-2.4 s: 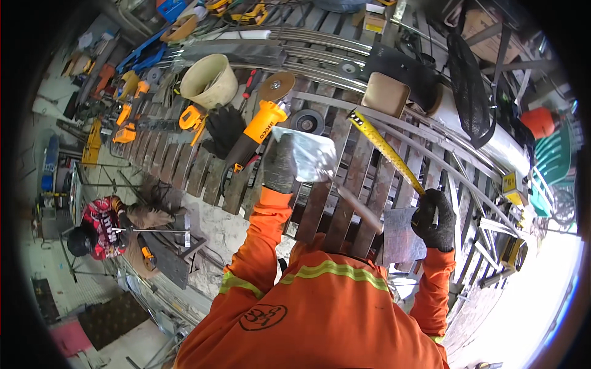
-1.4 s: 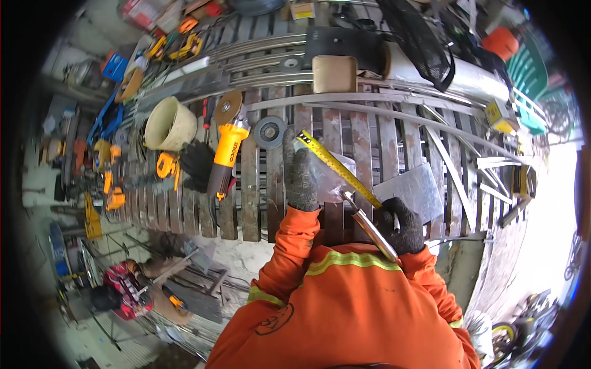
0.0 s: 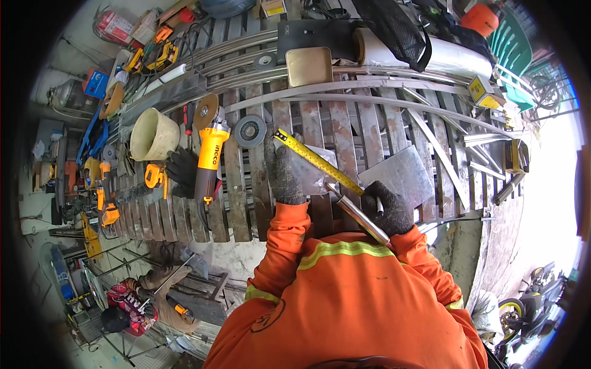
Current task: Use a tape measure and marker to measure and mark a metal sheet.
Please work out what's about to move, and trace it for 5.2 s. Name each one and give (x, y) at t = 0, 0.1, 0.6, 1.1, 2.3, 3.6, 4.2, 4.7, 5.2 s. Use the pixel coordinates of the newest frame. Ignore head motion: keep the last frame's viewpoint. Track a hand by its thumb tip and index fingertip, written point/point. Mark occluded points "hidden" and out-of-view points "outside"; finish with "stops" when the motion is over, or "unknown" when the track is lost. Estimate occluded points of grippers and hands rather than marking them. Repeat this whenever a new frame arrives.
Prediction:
yellow and black tape measure: (369, 201) (370, 201) (369, 202) (369, 202) (414, 199) (468, 179) (470, 182) (461, 175) (460, 170)
steel trowel with tube handle: (316, 173) (316, 173) (315, 174) (315, 175) (266, 170) (259, 181) stops
rectangular metal sheet: (399, 180) (399, 180) (399, 180) (399, 180) (399, 180) (414, 187) (414, 179) (407, 178) (407, 176)
slim marker pen: (380, 205) (380, 205) (380, 205) (379, 205) (433, 195) (479, 179) (480, 181) (470, 179) (469, 173)
left hand: (287, 151)/(284, 139) (281, 150)/(281, 138) (282, 151)/(278, 137) (295, 153)/(280, 138) (230, 159)/(227, 152) (360, 194)/(344, 198) (364, 188)/(348, 169) (431, 201)/(429, 184) (427, 208)/(428, 189)
right hand: (364, 204)/(367, 195) (364, 204)/(367, 195) (364, 204)/(367, 196) (364, 203)/(367, 197) (420, 181)/(418, 179) (470, 173)/(466, 162) (470, 172)/(467, 167) (461, 180)/(460, 168) (459, 173)/(459, 161)

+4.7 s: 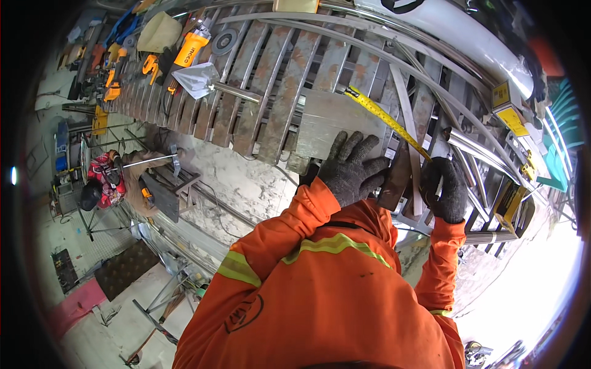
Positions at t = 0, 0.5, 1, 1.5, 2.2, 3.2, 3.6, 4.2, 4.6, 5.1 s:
yellow and black tape measure: (431, 175) (434, 169) (435, 172) (432, 176) (430, 190) (434, 202) (422, 199) (409, 173) (416, 160) (414, 161)
rectangular metal sheet: (340, 127) (341, 126) (341, 126) (342, 129) (349, 128) (326, 130) (345, 146) (348, 147) stops
slim marker pen: (440, 186) (443, 180) (444, 180) (442, 183) (441, 199) (446, 211) (432, 204) (412, 189) (414, 176) (414, 176)
left hand: (379, 181)/(385, 161) (370, 185)/(381, 165) (364, 184)/(373, 167) (334, 144)/(296, 113) (344, 129)/(318, 82) (312, 141)/(316, 134) (312, 158)/(297, 148) (311, 134)/(312, 120) (315, 136)/(313, 124) (312, 128)/(314, 121)
right hand: (429, 181)/(433, 166) (431, 172)/(436, 157) (433, 172)/(438, 158) (433, 170)/(435, 163) (436, 180)/(435, 173) (442, 191)/(441, 185) (423, 194)/(427, 179) (407, 181)/(408, 165) (413, 163)/(413, 151) (413, 164)/(410, 151)

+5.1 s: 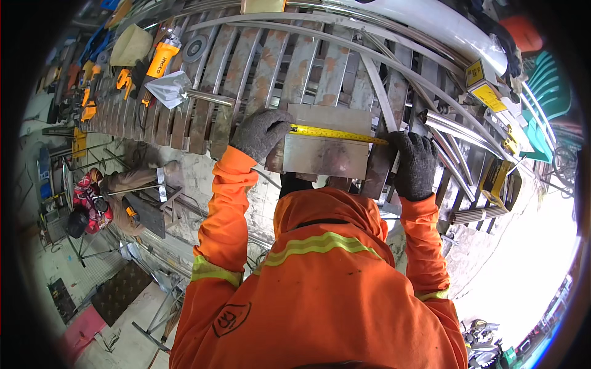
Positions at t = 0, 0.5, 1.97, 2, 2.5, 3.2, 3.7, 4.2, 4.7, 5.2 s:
yellow and black tape measure: (393, 148) (393, 147) (388, 147) (389, 147) (388, 147) (395, 150) (394, 157) (398, 167) (403, 176) (355, 193)
slim marker pen: (395, 162) (395, 162) (392, 161) (393, 160) (392, 159) (403, 160) (404, 165) (405, 168) (413, 184) (369, 201)
left hand: (287, 126)/(288, 119) (287, 124)/(289, 118) (289, 124)/(290, 117) (288, 124)/(290, 118) (288, 127)/(291, 119) (297, 113)/(295, 101) (276, 140)/(275, 131) (287, 140)/(284, 131) (302, 143)/(300, 132) (354, 203)/(362, 185)
right hand: (392, 151)/(387, 138) (391, 150)/(387, 137) (389, 150)/(388, 139) (389, 150)/(388, 139) (386, 152)/(387, 139) (391, 164)/(394, 141) (394, 160)/(401, 135) (394, 167)/(405, 138) (403, 168)/(408, 151) (342, 207)/(359, 167)

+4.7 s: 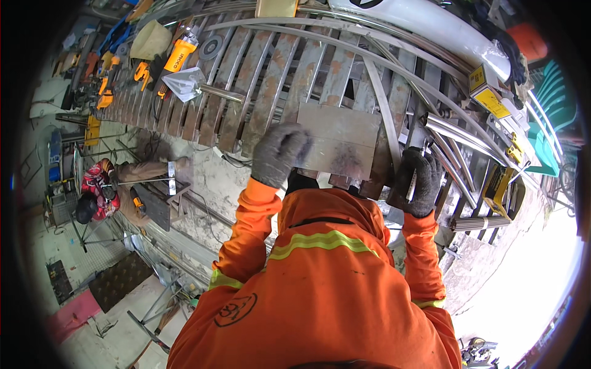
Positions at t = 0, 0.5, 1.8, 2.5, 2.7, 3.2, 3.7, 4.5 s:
yellow and black tape measure: (403, 177) (354, 191) (413, 161) (409, 158) (409, 157) (408, 151) (407, 151) (428, 171)
slim marker pen: (412, 185) (366, 199) (416, 175) (411, 174) (410, 174) (407, 169) (408, 170) (385, 166)
left hand: (305, 141)/(304, 131) (353, 202)/(361, 184) (299, 126)/(300, 120) (297, 126)/(299, 121) (299, 124)/(299, 119) (298, 117)/(299, 112) stops
right hand: (403, 170)/(407, 152) (340, 205)/(358, 166) (412, 159)/(414, 153) (409, 160)/(409, 148) (409, 159)/(408, 147) (410, 154)/(406, 142) (405, 151)/(406, 140) (369, 158)/(372, 148)

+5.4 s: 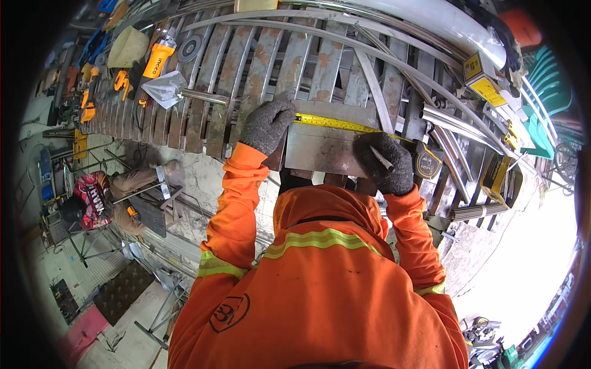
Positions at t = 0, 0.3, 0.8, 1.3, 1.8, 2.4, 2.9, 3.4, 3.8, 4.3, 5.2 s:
yellow and black tape measure: (426, 162) (426, 162) (426, 163) (426, 162) (425, 162) (426, 162) (415, 149) (405, 176) (405, 173) (422, 183) (421, 186)
slim marker pen: (380, 158) (380, 157) (380, 157) (379, 157) (381, 155) (382, 156) (413, 165) (407, 189) (407, 188) (392, 204) (375, 196)
left hand: (289, 114)/(287, 108) (290, 114)/(289, 106) (291, 114)/(289, 107) (291, 113)/(290, 106) (291, 113)/(290, 105) (292, 113)/(290, 106) (290, 114)/(289, 108) (286, 142)/(286, 137) (287, 145)/(288, 138) (290, 146)/(290, 139) (293, 151)/(291, 142)
right hand: (362, 150)/(363, 142) (362, 151)/(362, 142) (362, 152)/(362, 142) (362, 152)/(362, 142) (362, 150)/(363, 142) (363, 150)/(363, 142) (410, 153)/(412, 136) (401, 177)/(403, 163) (401, 176)/(403, 161) (375, 188)/(374, 175) (359, 186)/(362, 174)

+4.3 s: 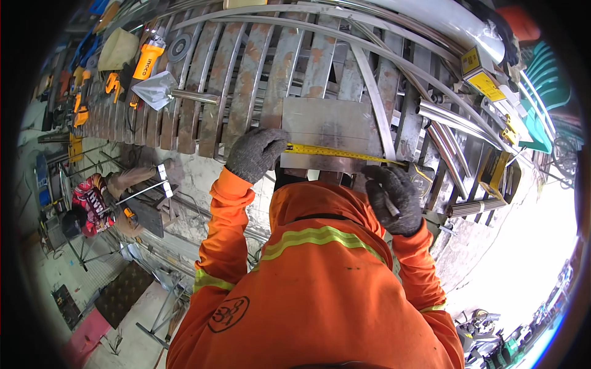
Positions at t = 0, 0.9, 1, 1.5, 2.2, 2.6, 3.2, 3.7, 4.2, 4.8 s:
yellow and black tape measure: (418, 180) (418, 182) (418, 182) (418, 183) (419, 182) (408, 174) (452, 174) (458, 180) stops
rectangular metal sheet: (326, 135) (326, 135) (326, 135) (326, 135) (326, 135) (326, 135) (331, 134) (330, 135) (336, 135) (338, 135)
slim marker pen: (388, 202) (371, 193) (371, 193) (372, 193) (380, 193) (410, 185) (456, 177) (389, 183) (367, 196) (321, 228)
flat metal strip: (380, 111) (380, 111) (380, 111) (380, 111) (380, 111) (380, 111) (380, 111) (375, 112) (367, 115) (334, 147)
left hand: (283, 144)/(283, 137) (286, 149)/(284, 140) (286, 150)/(284, 140) (286, 150)/(284, 140) (287, 150)/(285, 143) (287, 143)/(284, 135) (325, 116)/(325, 99) (323, 120)/(325, 111) (325, 124)/(331, 104) (330, 144)/(342, 113)
right hand: (370, 186)/(369, 172) (354, 183)/(357, 171) (354, 183)/(356, 172) (355, 182)/(358, 171) (362, 183)/(364, 171) (397, 180)/(409, 162) (445, 167)/(463, 156) (391, 173)/(395, 162) (367, 185)/(376, 175) (317, 221)/(325, 213)

